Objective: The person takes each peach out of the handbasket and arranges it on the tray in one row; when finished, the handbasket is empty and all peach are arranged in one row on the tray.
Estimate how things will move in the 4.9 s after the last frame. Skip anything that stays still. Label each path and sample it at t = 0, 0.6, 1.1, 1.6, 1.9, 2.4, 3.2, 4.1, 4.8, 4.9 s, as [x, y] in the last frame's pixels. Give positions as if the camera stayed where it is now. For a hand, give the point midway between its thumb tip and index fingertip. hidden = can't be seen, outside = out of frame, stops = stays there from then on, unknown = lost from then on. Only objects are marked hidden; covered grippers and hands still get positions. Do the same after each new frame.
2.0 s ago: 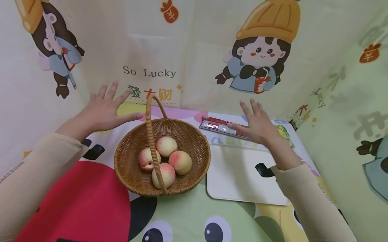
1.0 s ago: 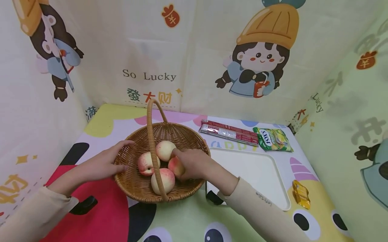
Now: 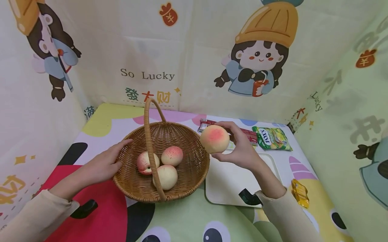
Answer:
yellow-pink peach: [215, 139] [219, 156] [216, 159] stops
cream-pink peach: [172, 156] [172, 156] [172, 156] [172, 156] [172, 156] [172, 156] [176, 156] [205, 140] [240, 164] [239, 163]
right hand: [213, 141] [217, 156] [215, 161] [216, 154] [201, 141] [169, 157] [174, 158] [206, 140] [239, 164] [238, 164]

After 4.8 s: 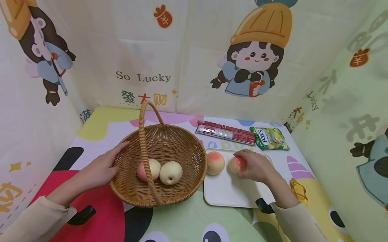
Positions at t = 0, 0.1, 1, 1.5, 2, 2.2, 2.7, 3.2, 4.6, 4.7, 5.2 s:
cream-pink peach: [171, 173] [171, 173] [171, 173] [171, 173] [168, 173] [168, 175] [171, 176] [199, 147] [253, 166] [252, 166] [253, 169]
right hand: [237, 165] [236, 165] [227, 156] [176, 161] [169, 171] [167, 174] [171, 178] [201, 150] [254, 167] [253, 168] [244, 157]

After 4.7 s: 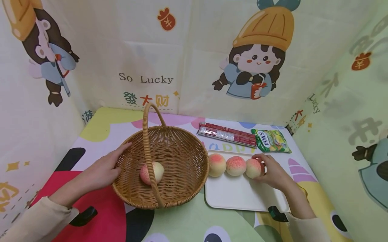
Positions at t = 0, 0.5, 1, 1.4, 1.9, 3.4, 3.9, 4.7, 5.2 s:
red-blushed peach: [152, 173] [152, 173] [152, 173] [152, 173] [151, 183] [226, 157] [258, 163] [275, 173] [273, 171]
right hand: [254, 170] [246, 159] [176, 160] [151, 178] [154, 184] [227, 158] [260, 163] [277, 172] [278, 172]

